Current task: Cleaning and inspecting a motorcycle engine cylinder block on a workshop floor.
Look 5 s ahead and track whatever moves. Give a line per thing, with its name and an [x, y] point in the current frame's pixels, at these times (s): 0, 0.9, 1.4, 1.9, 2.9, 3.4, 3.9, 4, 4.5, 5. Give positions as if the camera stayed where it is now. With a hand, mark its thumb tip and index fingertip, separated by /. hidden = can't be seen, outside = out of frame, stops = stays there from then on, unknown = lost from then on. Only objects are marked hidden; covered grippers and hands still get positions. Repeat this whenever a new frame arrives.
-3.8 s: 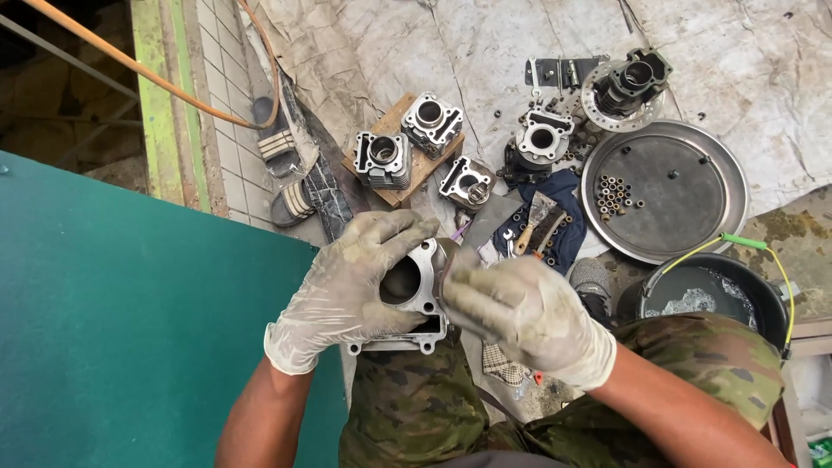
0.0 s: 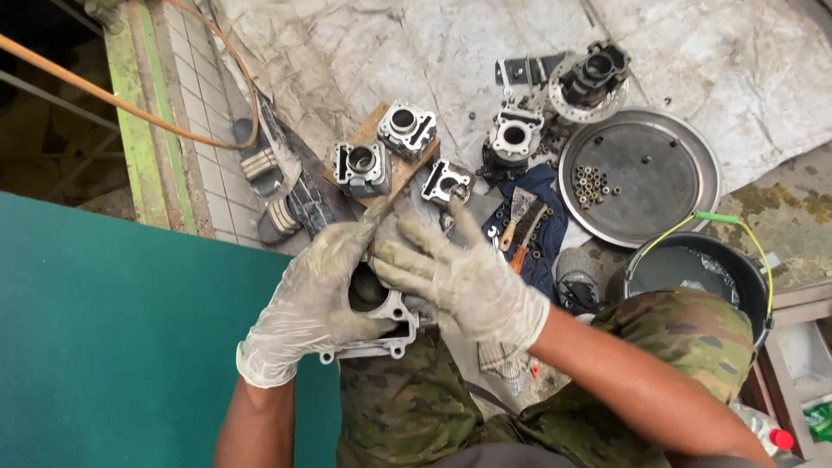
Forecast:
aluminium engine cylinder block: [369, 302] [367, 309] [378, 296] [365, 290] [379, 281] [383, 281] [385, 284] [379, 277] [375, 280] [386, 280]
grey sandpaper piece: [406, 218] [398, 271] [445, 268] [443, 282] hidden hidden hidden hidden [400, 306] [403, 304]
left hand: [392, 327]/[374, 219] [416, 343]/[312, 285] [398, 323]/[318, 267] [398, 344]/[334, 237] [424, 345]/[366, 218] [415, 314]/[376, 222] [427, 340]/[375, 224] [431, 340]/[365, 220] [415, 328]/[362, 219] [419, 324]/[379, 227]
right hand: [408, 296]/[374, 263] [431, 313]/[401, 285] [460, 294]/[439, 264] [454, 311]/[434, 272] [401, 321]/[394, 241] [398, 325]/[401, 245] [406, 313]/[413, 245] [397, 302]/[402, 231] [393, 345]/[390, 271] [401, 362]/[396, 283]

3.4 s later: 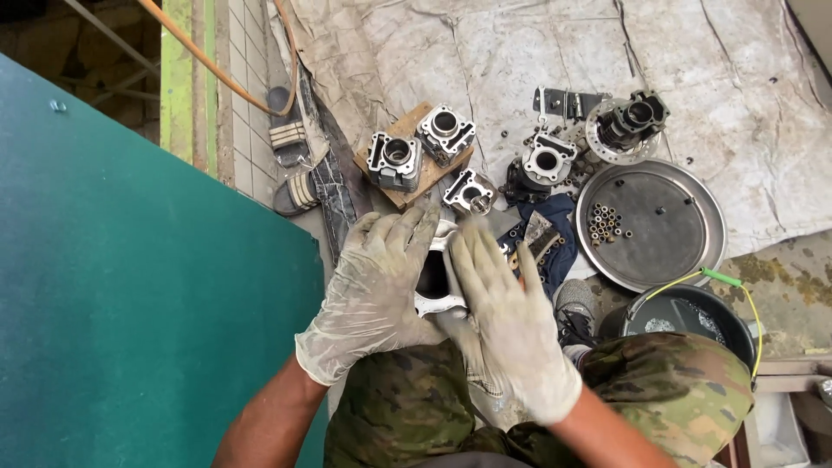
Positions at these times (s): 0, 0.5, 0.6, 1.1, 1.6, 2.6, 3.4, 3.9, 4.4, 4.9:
aluminium engine cylinder block: [426, 270] [429, 274] [423, 265] [419, 268] [428, 271] [414, 269] [394, 271] [390, 274] [398, 276] [401, 279]
grey sandpaper piece: hidden hidden hidden [442, 297] [445, 296] [448, 234] [422, 281] [400, 296] [414, 239] [413, 293]
left hand: [448, 310]/[435, 211] [457, 337]/[433, 213] [461, 337]/[423, 208] [446, 323]/[422, 206] [449, 320]/[434, 217] [435, 312]/[417, 212] [408, 325]/[390, 211] [402, 327]/[386, 214] [413, 331]/[398, 221] [424, 338]/[402, 222]
right hand: [433, 316]/[456, 238] [443, 306]/[465, 241] [437, 293]/[457, 225] [426, 334]/[441, 261] [429, 353]/[445, 275] [410, 330]/[433, 249] [385, 365]/[405, 280] [372, 357]/[397, 274] [380, 298]/[415, 217] [391, 342]/[409, 269]

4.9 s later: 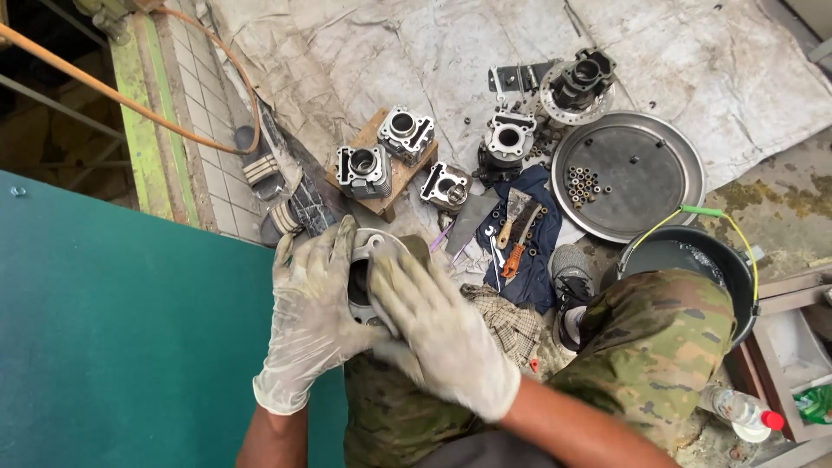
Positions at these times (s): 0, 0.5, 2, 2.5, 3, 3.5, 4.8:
aluminium engine cylinder block: [367, 278] [384, 273] [380, 282] [392, 274] [388, 277] [381, 270] [373, 268]
grey sandpaper piece: [381, 289] [408, 238] [460, 299] [439, 255] [427, 253] [413, 216] [401, 273]
left hand: [402, 328]/[356, 224] [422, 328]/[371, 221] [441, 326]/[323, 250] [423, 301]/[372, 236] [409, 313]/[376, 242] [392, 304]/[364, 235] [384, 284]/[351, 237]
right hand: [371, 338]/[371, 267] [401, 312]/[401, 250] [455, 315]/[452, 284] [432, 334]/[439, 267] [393, 342]/[413, 260] [387, 306]/[403, 235] [373, 356]/[392, 272]

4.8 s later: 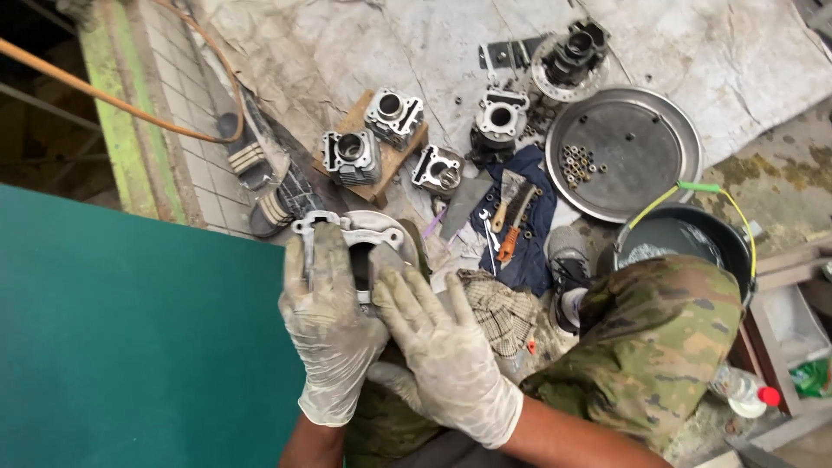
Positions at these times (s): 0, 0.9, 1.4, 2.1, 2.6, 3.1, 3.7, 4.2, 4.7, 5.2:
aluminium engine cylinder block: [356, 260] [359, 259] [366, 256] [364, 257] [367, 273] [374, 280] [363, 270] [372, 258] [379, 263] [371, 263]
grey sandpaper piece: [386, 264] [380, 196] [386, 272] [385, 263] [404, 227] [434, 246] [451, 243] [418, 265] [405, 206] [391, 179]
left hand: [369, 277]/[331, 228] [367, 293]/[344, 226] [368, 301]/[348, 225] [375, 287]/[346, 226] [405, 325]/[301, 261] [421, 324]/[281, 264] [348, 265]/[308, 211] [364, 251]/[324, 201] [374, 261]/[309, 206] [368, 262]/[306, 205]
right hand: [361, 352]/[376, 264] [359, 303]/[369, 222] [375, 365]/[380, 274] [379, 345]/[384, 267] [439, 263]/[422, 234] [448, 288]/[447, 258] [459, 301]/[454, 271] [412, 366]/[399, 275] [388, 304]/[392, 212] [374, 282]/[386, 202]

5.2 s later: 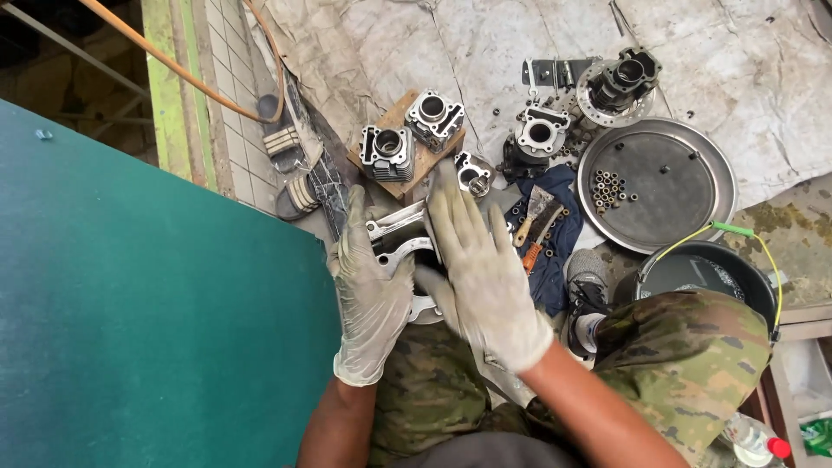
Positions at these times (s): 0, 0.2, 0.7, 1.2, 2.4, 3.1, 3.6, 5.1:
aluminium engine cylinder block: [411, 260] [415, 258] [408, 257] [399, 259] [347, 262] [347, 266] [348, 267] [376, 261]
grey sandpaper piece: [443, 181] [466, 250] [436, 200] [432, 234] [373, 206] [371, 187] [373, 205] [475, 284]
left hand: [406, 259]/[358, 195] [405, 262]/[363, 194] [405, 254]/[369, 189] [398, 245]/[354, 188] [354, 256]/[303, 200] [353, 259]/[302, 202] [361, 256]/[307, 200] [371, 247]/[314, 199]
right hand: [411, 279]/[436, 202] [435, 334]/[455, 256] [413, 291]/[430, 217] [399, 327]/[419, 241] [342, 314]/[365, 227] [339, 292]/[363, 203] [347, 320]/[362, 223] [492, 296]/[469, 266]

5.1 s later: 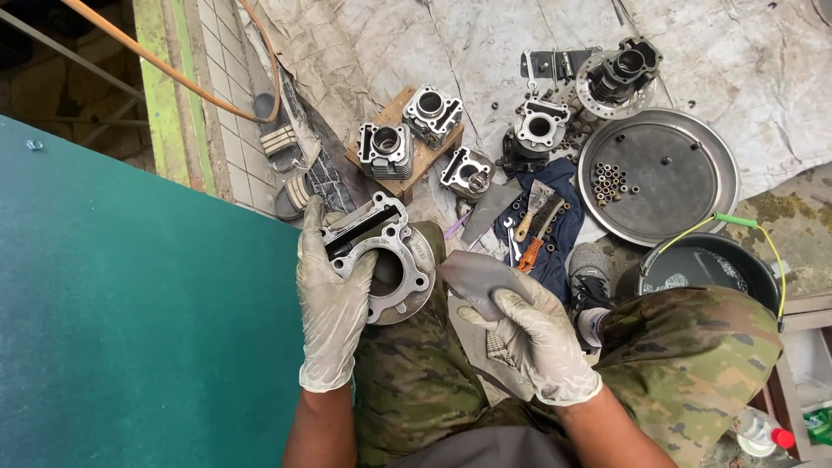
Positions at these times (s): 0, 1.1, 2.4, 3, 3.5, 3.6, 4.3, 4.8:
aluminium engine cylinder block: [378, 261] [383, 261] [384, 259] [374, 256] [351, 260] [349, 263] [380, 253] [404, 261]
grey sandpaper piece: [478, 281] [488, 254] [430, 241] [459, 345] [551, 315] [551, 315] hidden hidden
left hand: [373, 248]/[314, 200] [379, 255]/[315, 198] [371, 251]/[327, 192] [372, 250]/[318, 195] [357, 257]/[291, 206] [360, 255]/[294, 207] [382, 236]/[321, 194] [406, 248]/[344, 194]
right hand: [497, 294]/[472, 264] [491, 249]/[491, 230] [420, 307]/[420, 246] [451, 319]/[436, 294] [548, 236]/[551, 222] [541, 263]/[543, 254] [543, 310]/[544, 317] [537, 317]/[544, 319]

